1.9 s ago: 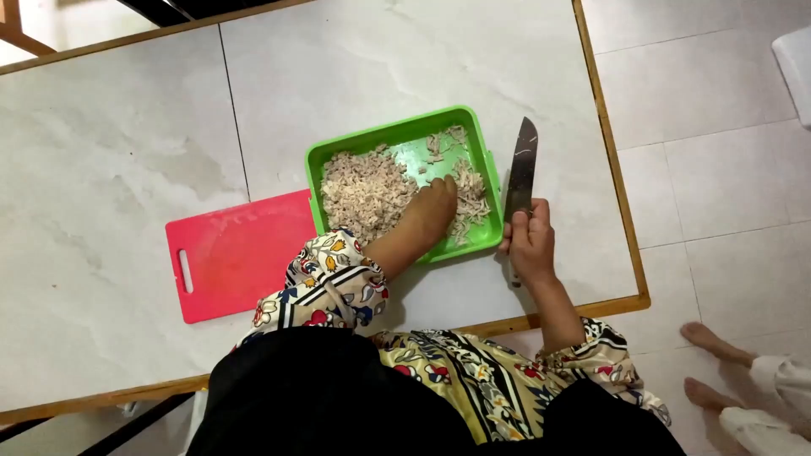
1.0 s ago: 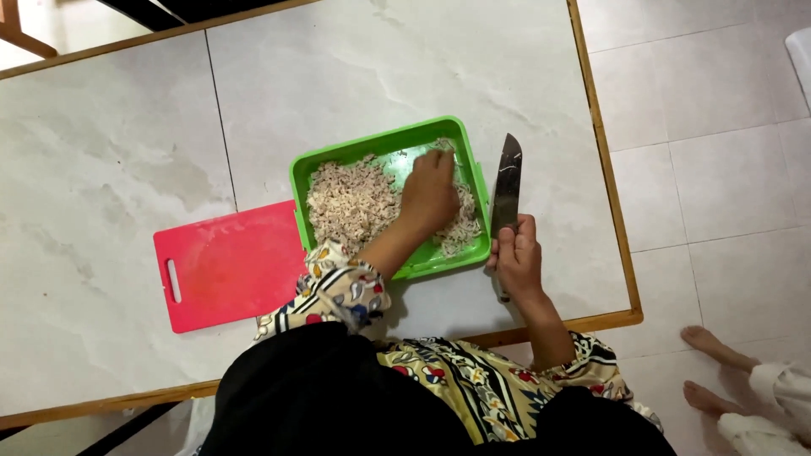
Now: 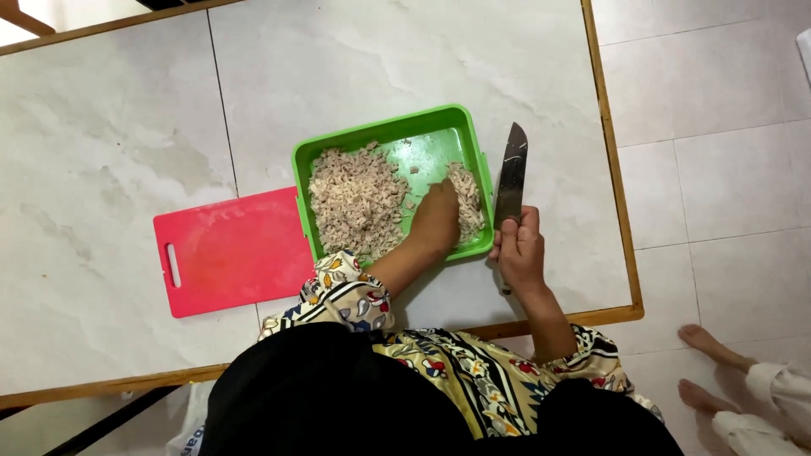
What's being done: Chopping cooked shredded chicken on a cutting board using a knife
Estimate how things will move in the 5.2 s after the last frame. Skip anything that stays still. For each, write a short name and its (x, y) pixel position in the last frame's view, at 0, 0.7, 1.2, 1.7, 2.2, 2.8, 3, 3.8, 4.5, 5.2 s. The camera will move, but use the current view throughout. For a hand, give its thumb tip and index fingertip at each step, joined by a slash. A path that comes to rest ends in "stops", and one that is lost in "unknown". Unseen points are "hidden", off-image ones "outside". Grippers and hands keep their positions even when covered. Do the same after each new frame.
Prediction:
handful of shredded chicken: (464, 203) (465, 207) (468, 208) (468, 214) (468, 217) (467, 221) (467, 222) (469, 218) (469, 217) (418, 178)
left hand: (447, 221)/(446, 192) (466, 242)/(456, 163) (484, 234)/(470, 175) (470, 244)/(474, 179) (472, 243)/(474, 187) (461, 249)/(478, 188) (457, 251)/(484, 196) (482, 239)/(473, 188) (474, 234)/(468, 207) (434, 202)/(418, 183)
right hand: (512, 219)/(507, 217) (512, 221)/(506, 220) (511, 219)/(505, 218) (512, 218)/(506, 219) (514, 222)/(508, 221) (515, 221)/(508, 220) (514, 221)/(507, 220) (509, 222)/(503, 221) (510, 222)/(503, 221) (511, 235)/(507, 233)

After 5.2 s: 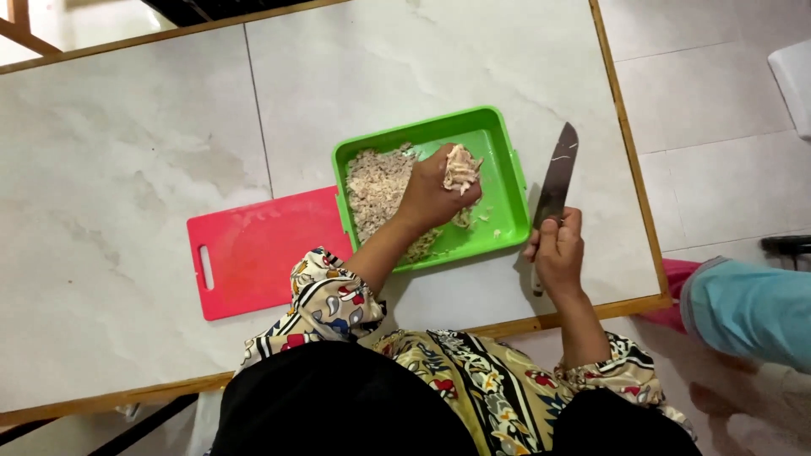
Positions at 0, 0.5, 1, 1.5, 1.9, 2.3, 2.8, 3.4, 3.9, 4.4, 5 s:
kitchen knife: (553, 196) (391, 250) (305, 260) (300, 253) (297, 260) (308, 248) (296, 255) (529, 201) (532, 187) (531, 190) (527, 195)
handful of shredded chicken: (460, 170) (289, 225) (289, 237) (293, 240) (289, 240) (284, 242) (283, 242) (277, 246) stops
small clump of chicken shreds: (464, 218) (464, 218) (464, 218) (464, 218) (464, 218) (464, 218) (464, 218) (464, 218) hidden hidden (446, 218)
left hand: (483, 187)/(468, 169) (281, 243)/(268, 223) (278, 263)/(262, 216) (276, 264)/(269, 227) (276, 266)/(262, 228) (279, 265)/(253, 224) (286, 277)/(253, 228) (426, 237)/(430, 220) (465, 226)/(475, 219) (486, 232)/(495, 226) (449, 225)/(451, 215)
right hand: (554, 220)/(549, 219) (392, 276)/(391, 276) (309, 287)/(320, 279) (309, 288)/(312, 272) (305, 290)/(309, 272) (311, 280)/(319, 264) (306, 284)/(308, 271) (528, 223)/(529, 218) (538, 213)/(535, 208) (537, 213)/(535, 208) (533, 219)/(530, 212)

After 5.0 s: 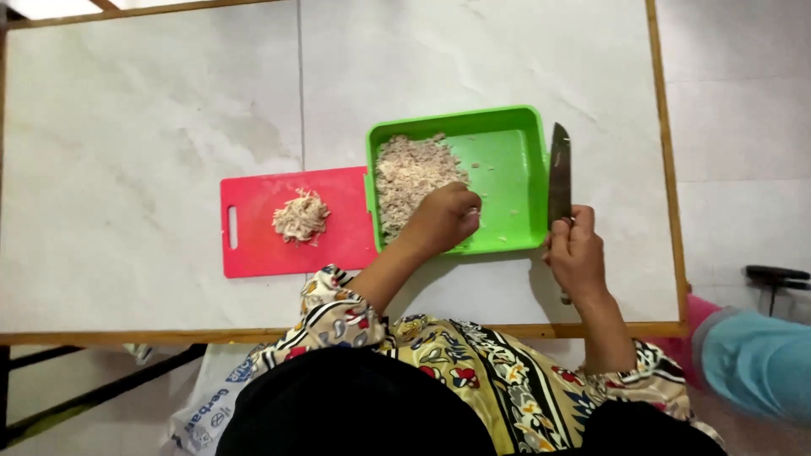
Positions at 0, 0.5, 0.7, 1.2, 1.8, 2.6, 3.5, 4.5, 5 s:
kitchen knife: (559, 198) (332, 239) (328, 222) (316, 225) (314, 221) (318, 225) (335, 225) (319, 229) (323, 228)
handful of shredded chicken: (300, 217) (300, 217) (288, 216) (281, 218) (289, 215) (304, 214) (299, 215) (312, 218) (318, 218)
left hand: (475, 218)/(478, 209) (289, 211)/(288, 208) (275, 222)/(269, 191) (296, 246)/(269, 192) (293, 235)/(275, 188) (305, 224)/(296, 200) (301, 231)/(287, 194) (314, 229)/(303, 199) (316, 230)/(309, 202)
right hand: (562, 223)/(559, 216) (343, 269)/(345, 252) (334, 254)/(340, 240) (317, 261)/(322, 246) (312, 252)/(320, 240) (319, 258)/(330, 246) (332, 264)/(345, 245) (319, 267)/(331, 252) (322, 268)/(332, 253)

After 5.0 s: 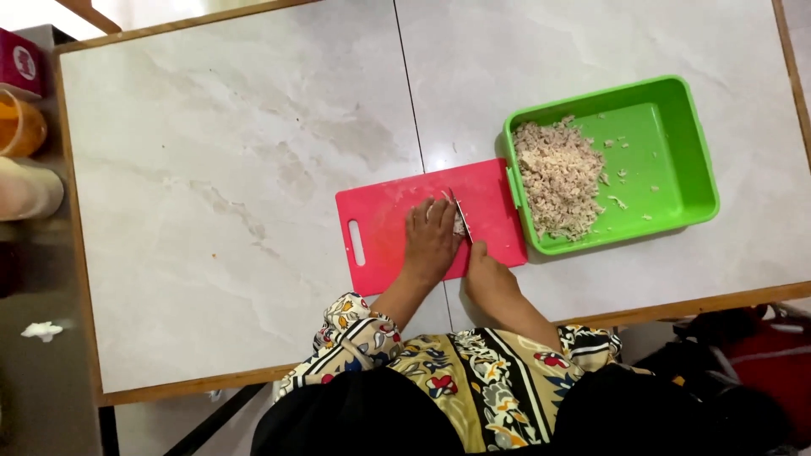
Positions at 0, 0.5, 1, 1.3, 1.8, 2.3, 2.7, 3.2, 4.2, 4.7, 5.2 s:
left hand: (460, 235)/(453, 206) (461, 233)/(453, 209) (462, 238)/(451, 210) (458, 231)/(443, 202) (454, 239)/(447, 210) (455, 228)/(444, 208) (454, 229)/(446, 210) (452, 242)/(444, 212) (453, 237)/(445, 211) (456, 242)/(444, 215) (451, 233)/(445, 225)

